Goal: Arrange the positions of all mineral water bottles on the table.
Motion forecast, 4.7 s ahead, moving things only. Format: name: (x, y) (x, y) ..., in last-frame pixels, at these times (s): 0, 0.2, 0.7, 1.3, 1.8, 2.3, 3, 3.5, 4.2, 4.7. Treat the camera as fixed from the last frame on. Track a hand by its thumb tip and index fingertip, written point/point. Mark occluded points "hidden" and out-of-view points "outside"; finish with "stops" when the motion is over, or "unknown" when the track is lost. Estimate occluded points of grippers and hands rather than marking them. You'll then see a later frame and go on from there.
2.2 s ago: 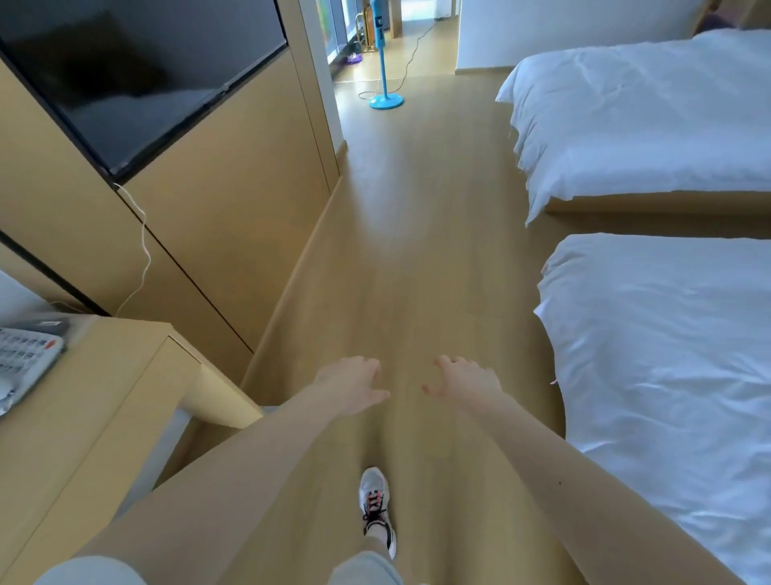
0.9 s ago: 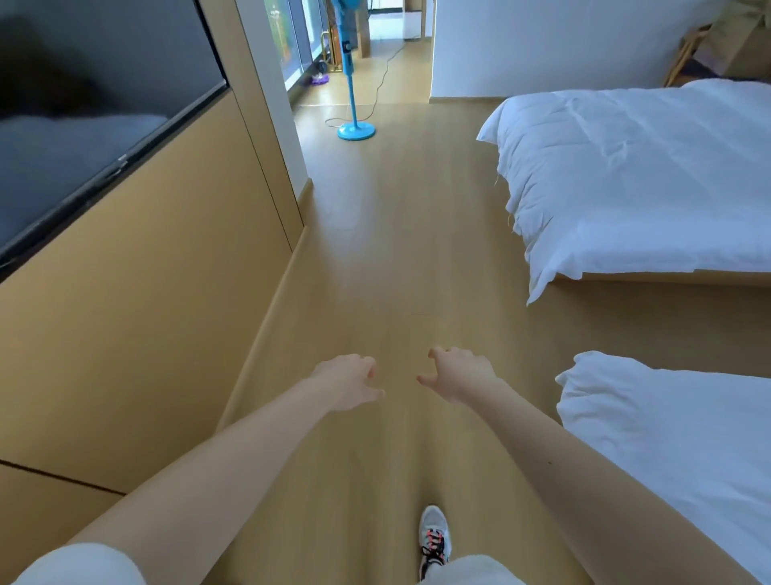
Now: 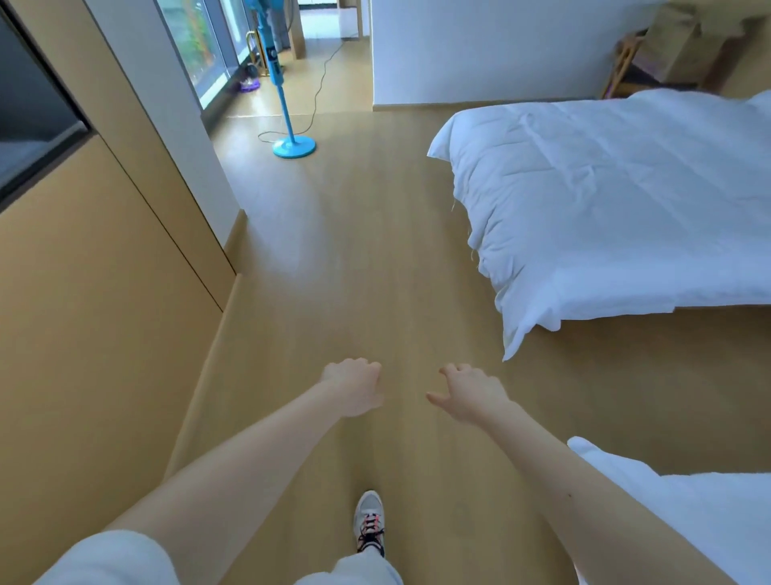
left hand: (387, 390)/(372, 374) (381, 319)/(370, 310) (377, 257)/(369, 253) (404, 181)/(394, 180) (410, 155)/(403, 156) (379, 109)/(374, 109) (366, 93)/(362, 95) (375, 71)/(371, 74) (363, 49)/(362, 52) (368, 48)/(367, 52)
right hand: (426, 390)/(443, 368) (407, 317)/(425, 305) (402, 249)/(414, 245) (420, 174)/(426, 172) (426, 147)/(433, 147) (393, 107)/(401, 106) (376, 87)/(381, 88) (385, 69)/(390, 71) (376, 52)/(382, 55) (378, 49)/(384, 52)

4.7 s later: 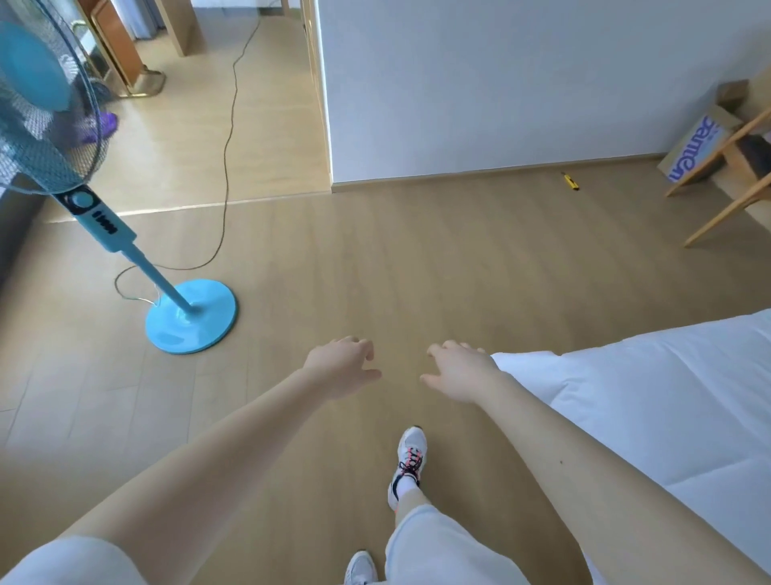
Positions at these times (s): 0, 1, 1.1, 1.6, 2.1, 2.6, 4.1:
left hand: (381, 366)/(371, 350) (495, 207)/(490, 202) (505, 198)/(500, 194) (511, 134)/(508, 134) (544, 122)/(544, 123) (614, 101)/(613, 103) (735, 71)/(733, 76)
right hand: (421, 373)/(431, 352) (521, 216)/(529, 213) (528, 208)/(539, 207) (527, 150)/(538, 154) (559, 135)/(572, 141) (632, 112)/(643, 119) (753, 73)/(764, 79)

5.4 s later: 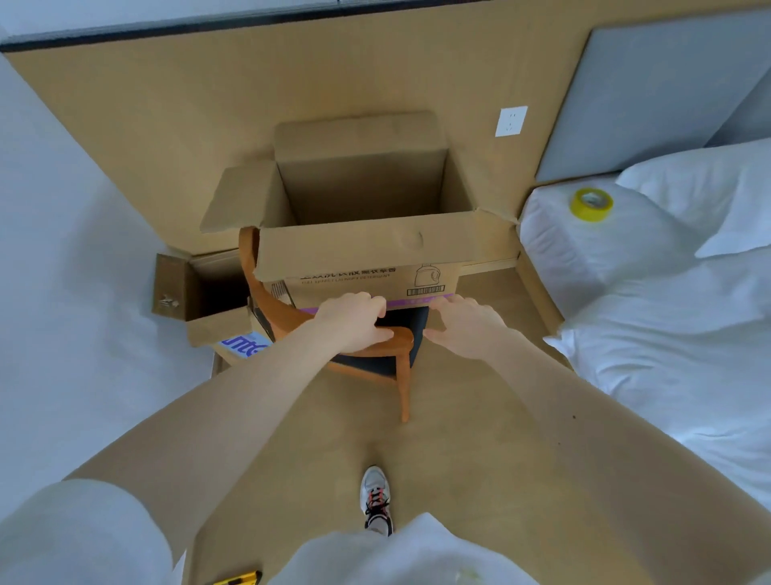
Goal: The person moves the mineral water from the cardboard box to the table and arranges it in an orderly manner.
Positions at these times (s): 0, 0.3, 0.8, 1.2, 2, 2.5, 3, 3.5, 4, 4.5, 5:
red-capped water bottle with red label: hidden hidden (373, 248) (373, 248) (373, 248) (374, 245) (379, 256) (376, 257) (362, 245) (347, 195) (365, 123)
white-capped water bottle with green label: hidden hidden hidden (402, 262) (402, 262) (403, 258) (405, 266) (410, 269) (398, 239) (386, 199) (404, 111)
left hand: (394, 325)/(383, 307) (353, 251)/(348, 240) (337, 195)/(331, 182) (349, 173)/(339, 164) (357, 217)/(348, 211) (370, 246)/(367, 236) (364, 258)/(361, 262) (369, 261)/(366, 249) (358, 250)/(353, 235) (347, 208)/(337, 192) (366, 138)/(363, 121)
right hand: (424, 326)/(431, 301) (383, 262)/(391, 244) (374, 198)/(381, 183) (380, 173)/(385, 164) (390, 219)/(402, 216) (400, 256)/(397, 247) (404, 260)/(392, 259) (426, 270)/(410, 266) (406, 231)/(388, 225) (403, 211)/(389, 188) (395, 127)/(410, 97)

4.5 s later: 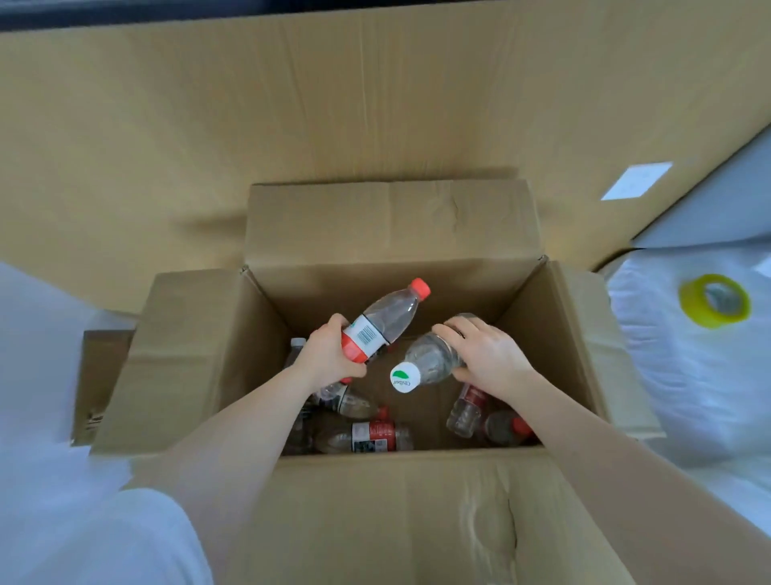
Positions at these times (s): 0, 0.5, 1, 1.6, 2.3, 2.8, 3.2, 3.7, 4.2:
red-capped water bottle with red label: (369, 333) (424, 286) (753, 411) outside hidden hidden hidden hidden hidden
white-capped water bottle with green label: (436, 355) (534, 329) outside hidden hidden hidden hidden hidden hidden
left hand: (367, 371)/(352, 327) (425, 332)/(419, 281) outside outside unknown
right hand: (466, 393)/(443, 341) (510, 369)/(552, 292) outside unknown

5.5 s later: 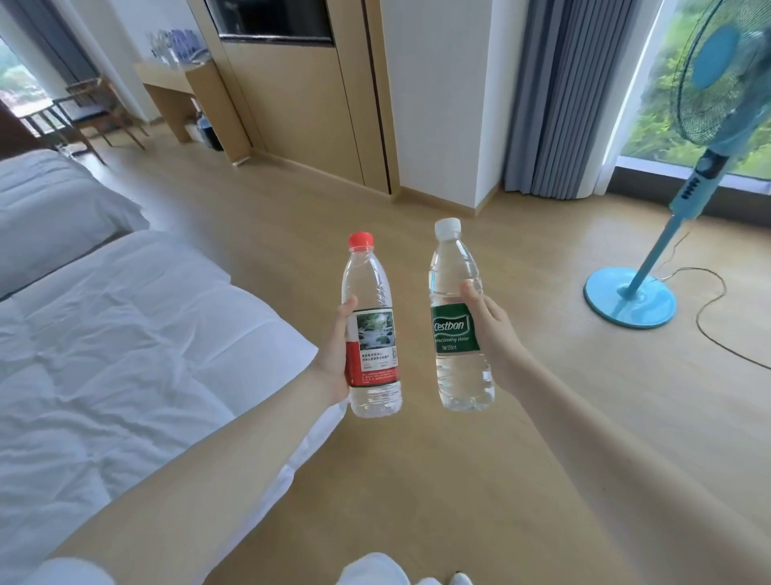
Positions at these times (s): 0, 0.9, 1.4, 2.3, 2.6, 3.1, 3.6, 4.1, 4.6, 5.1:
red-capped water bottle with red label: (370, 328) (360, 188) (368, 169) (381, 130) (348, 121) (297, 108) (268, 106) (258, 89) (248, 87) (213, 82)
white-capped water bottle with green label: (459, 318) (418, 170) (410, 150) (409, 121) (377, 108) (323, 93) (292, 92) (278, 83) (267, 79) (234, 74)
left hand: (361, 300)/(393, 327) (346, 164)/(375, 187) (355, 149)/(379, 167) (369, 114)/(390, 129) (337, 106)/(357, 119) (283, 95)/(305, 104) (254, 95)/(275, 103) (246, 79)/(264, 87) (237, 77)/(254, 86) (203, 72)/(220, 80)
right hand: (460, 284)/(443, 299) (418, 146)/(408, 164) (408, 128)/(400, 148) (403, 102)/(401, 120) (368, 90)/(371, 108) (316, 76)/(317, 93) (284, 74)/(289, 97) (273, 71)/(274, 87) (262, 68)/(263, 82) (228, 62)/(229, 76)

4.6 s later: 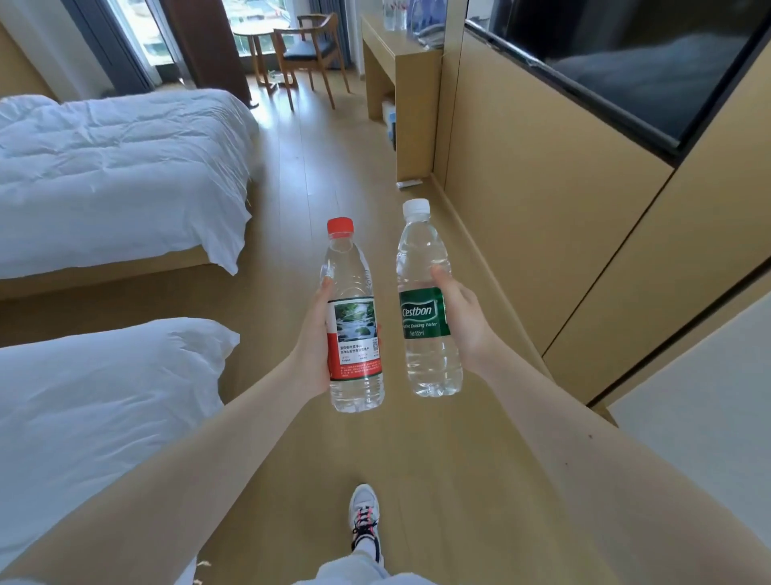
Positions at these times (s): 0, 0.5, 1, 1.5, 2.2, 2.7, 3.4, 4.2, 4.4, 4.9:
red-capped water bottle with red label: (351, 318) (298, 226) (273, 181) (309, 138) (305, 107) (279, 85) (283, 61) (284, 43) (270, 32) (265, 31)
white-capped water bottle with green label: (428, 302) (363, 220) (332, 172) (353, 131) (341, 106) (311, 83) (307, 58) (304, 36) (291, 24) (283, 24)
left hand: (336, 279)/(375, 313) (284, 193)/(320, 222) (263, 149)/(295, 180) (297, 117)/(323, 138) (294, 89)/(316, 107) (270, 69)/(291, 86) (277, 47)/(293, 64) (279, 33)/(292, 43) (266, 22)/(278, 33) (260, 21)/(271, 30)
right hand: (429, 274)/(413, 294) (363, 188)/(354, 213) (335, 145)/(322, 165) (352, 107)/(342, 124) (342, 86)/(334, 101) (312, 62)/(305, 79) (307, 42)/(301, 56) (297, 15)/(302, 38) (285, 4)/(289, 26) (280, 7)/(282, 26)

